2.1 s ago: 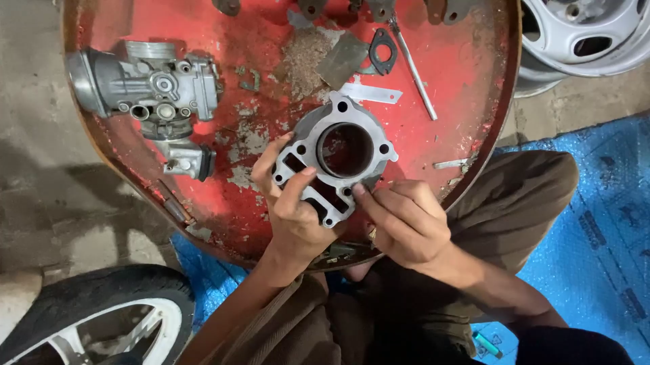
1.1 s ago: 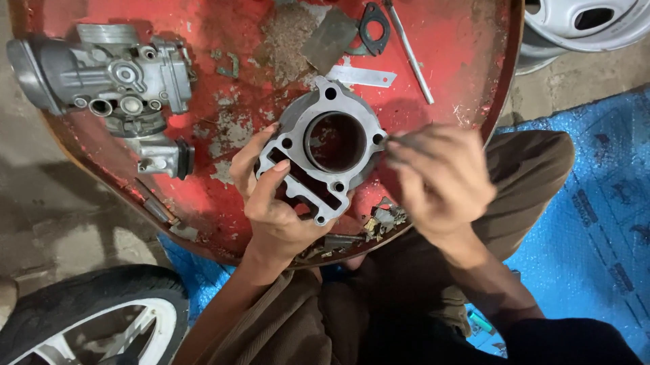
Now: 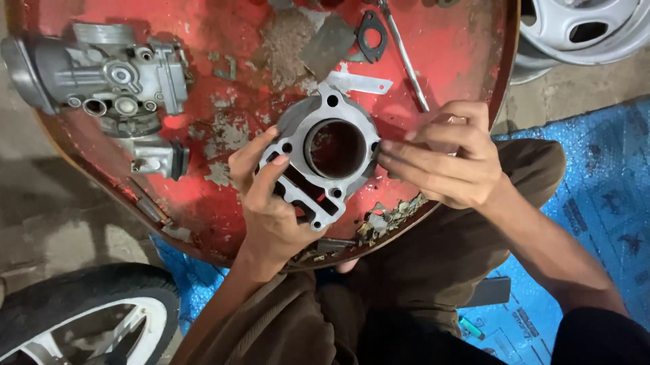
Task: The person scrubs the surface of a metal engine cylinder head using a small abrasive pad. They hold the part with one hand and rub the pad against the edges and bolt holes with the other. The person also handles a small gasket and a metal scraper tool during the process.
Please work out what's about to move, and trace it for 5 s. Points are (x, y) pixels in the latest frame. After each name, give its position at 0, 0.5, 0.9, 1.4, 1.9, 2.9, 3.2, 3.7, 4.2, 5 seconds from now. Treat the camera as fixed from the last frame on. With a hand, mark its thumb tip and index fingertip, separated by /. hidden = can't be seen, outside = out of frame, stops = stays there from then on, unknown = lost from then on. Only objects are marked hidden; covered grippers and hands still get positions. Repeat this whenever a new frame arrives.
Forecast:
small folded grey abrasive pad: (384, 151) (374, 151) (377, 150) (389, 152) (395, 150) (381, 154) (379, 155) (390, 153) (385, 148) (410, 147)
left hand: (339, 180)/(284, 159) (346, 186)/(288, 134) (345, 183)/(285, 130) (341, 182)/(288, 135) (345, 189)/(284, 134) (343, 187)/(285, 134) (341, 186)/(287, 134) (344, 186)/(288, 135) (343, 188)/(289, 132) (347, 185)/(280, 132)
right hand: (393, 159)/(379, 154) (381, 164)/(369, 154) (378, 157)/(371, 153) (406, 170)/(383, 152) (385, 159)/(390, 147) (376, 154)/(387, 156) (377, 157)/(388, 157) (389, 156)/(391, 153) (385, 144)/(398, 156) (414, 158)/(412, 151)

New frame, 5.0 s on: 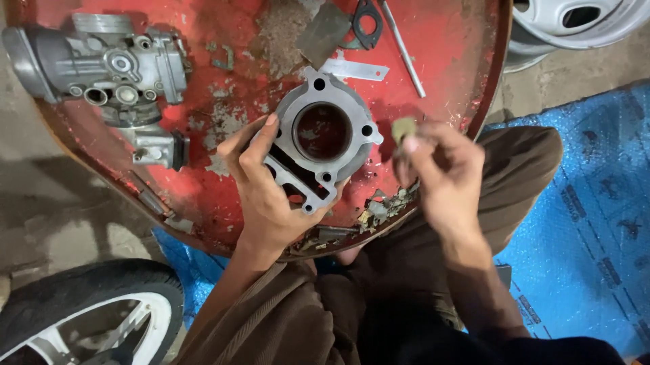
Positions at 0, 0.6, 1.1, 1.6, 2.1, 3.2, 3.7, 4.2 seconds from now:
silver metal engine cylinder block: (314, 142) (325, 139) (325, 139) (323, 137) (320, 136) (331, 122) (328, 125) (326, 125)
small folded grey abrasive pad: (403, 133) (374, 152) (372, 174) (376, 170) (378, 162) (386, 127) (400, 136) (385, 134)
left hand: (343, 173)/(273, 120) (346, 168)/(281, 118) (343, 167)/(282, 116) (347, 167)/(282, 118) (348, 172)/(280, 114) (355, 159)/(295, 97) (349, 163)/(290, 100) (349, 163)/(290, 104)
right hand: (408, 144)/(405, 136) (387, 168)/(374, 155) (351, 210)/(352, 178) (347, 215)/(353, 170) (386, 170)/(381, 159) (366, 163)/(379, 126) (385, 138)/(385, 137) (389, 148)/(381, 135)

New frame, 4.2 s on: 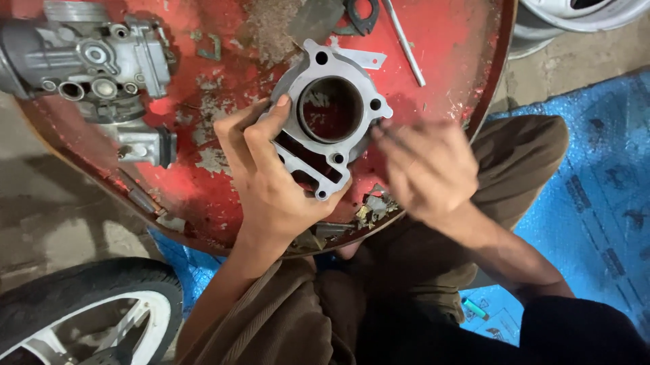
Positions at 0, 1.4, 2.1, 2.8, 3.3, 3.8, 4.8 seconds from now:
small folded grey abrasive pad: (383, 131) (362, 156) (376, 137) (379, 146) (367, 154) (366, 159) (394, 132)
right hand: (388, 145)/(379, 132) (370, 168)/(358, 158) (381, 140)/(369, 137) (382, 146)/(368, 137) (359, 159)/(357, 152) (375, 178)/(358, 156) (399, 141)/(386, 135)

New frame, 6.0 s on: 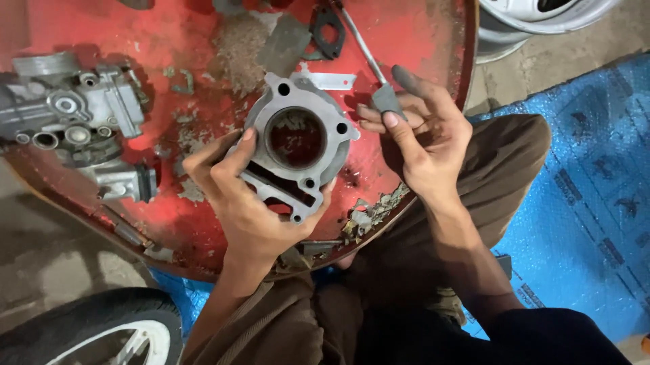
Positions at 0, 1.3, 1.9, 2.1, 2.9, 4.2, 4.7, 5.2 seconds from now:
silver metal engine cylinder block: (291, 149) (276, 139) stops
small folded grey abrasive pad: (386, 102) (355, 125) (366, 138) (359, 135) (347, 148) (348, 152) (345, 162) (344, 168)
left hand: (327, 176)/(249, 133) (301, 119)/(276, 17) (364, 182)/(353, 125) (344, 171)/(332, 141) (331, 169)/(336, 147) (333, 173)/(331, 139) (323, 177)/(335, 137) (320, 174)/(326, 136)
right hand: (387, 116)/(402, 72) (363, 144)/(366, 127) (378, 135)/(386, 124) (374, 137)/(384, 120) (357, 154)/(364, 141) (360, 154)/(364, 140) (358, 162)/(367, 131) (354, 172)/(356, 154)

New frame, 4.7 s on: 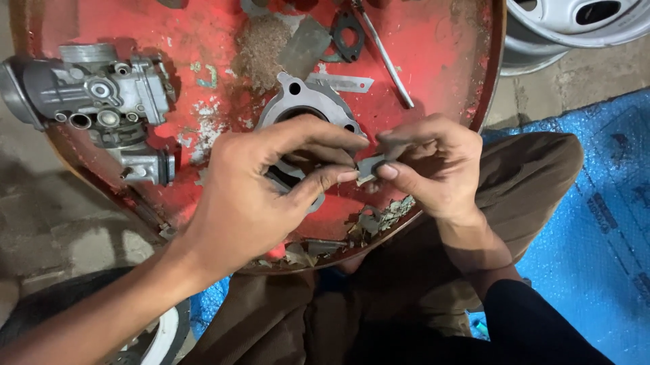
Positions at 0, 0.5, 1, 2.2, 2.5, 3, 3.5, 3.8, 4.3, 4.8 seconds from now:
silver metal engine cylinder block: (302, 141) (302, 141) (302, 141) (302, 141) (302, 141) (302, 141) (302, 141) (302, 141) (309, 144) (319, 149)
small folded grey abrasive pad: (370, 168) (368, 175) (371, 164) (368, 160) (362, 170) (378, 169) (423, 130) (394, 138) (352, 142) (354, 149)
left hand: (346, 182)/(362, 144) (344, 178)/(353, 142) (346, 181)/(348, 131) (344, 184)/(347, 138) (340, 192)/(352, 149) (360, 181)/(354, 170) (349, 247)/(336, 86) (308, 242)/(335, 89) (332, 240)/(335, 87) (341, 219)/(308, 75)
right hand: (383, 170)/(395, 139) (378, 180)/(381, 162) (381, 175)/(385, 146) (387, 160)/(406, 164) (382, 166)/(390, 157) (380, 221)/(405, 152) (424, 136)/(439, 131) (385, 147)/(414, 128) (356, 151)/(344, 152) (357, 150)/(350, 156)

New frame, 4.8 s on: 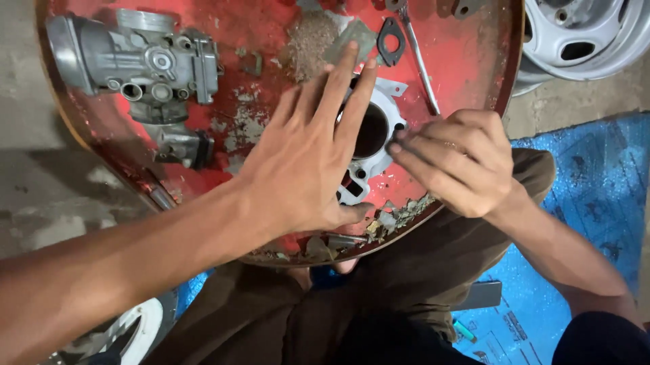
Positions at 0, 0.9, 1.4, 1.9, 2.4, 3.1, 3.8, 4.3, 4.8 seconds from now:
silver metal engine cylinder block: (354, 138) (356, 139) (359, 136) (368, 135) (364, 130) stops
small folded grey abrasive pad: (396, 140) (384, 160) (449, 120) (426, 132) (421, 127) stops
left hand: (364, 209)/(365, 63) (354, 215)/(367, 71) (355, 210)/(373, 72) (358, 200)/(378, 68) (362, 197)/(379, 64) (359, 196)/(378, 66) (362, 189)/(380, 65) (364, 192)/(380, 65) (365, 187)/(379, 65)
right hand: (397, 141)/(393, 146) (379, 169)/(374, 165) (457, 116)/(453, 116) (425, 141)/(428, 131) (412, 124)/(424, 135) (413, 123)/(434, 137) (413, 123)/(432, 134) (414, 125)/(431, 137) (413, 117)/(428, 134)

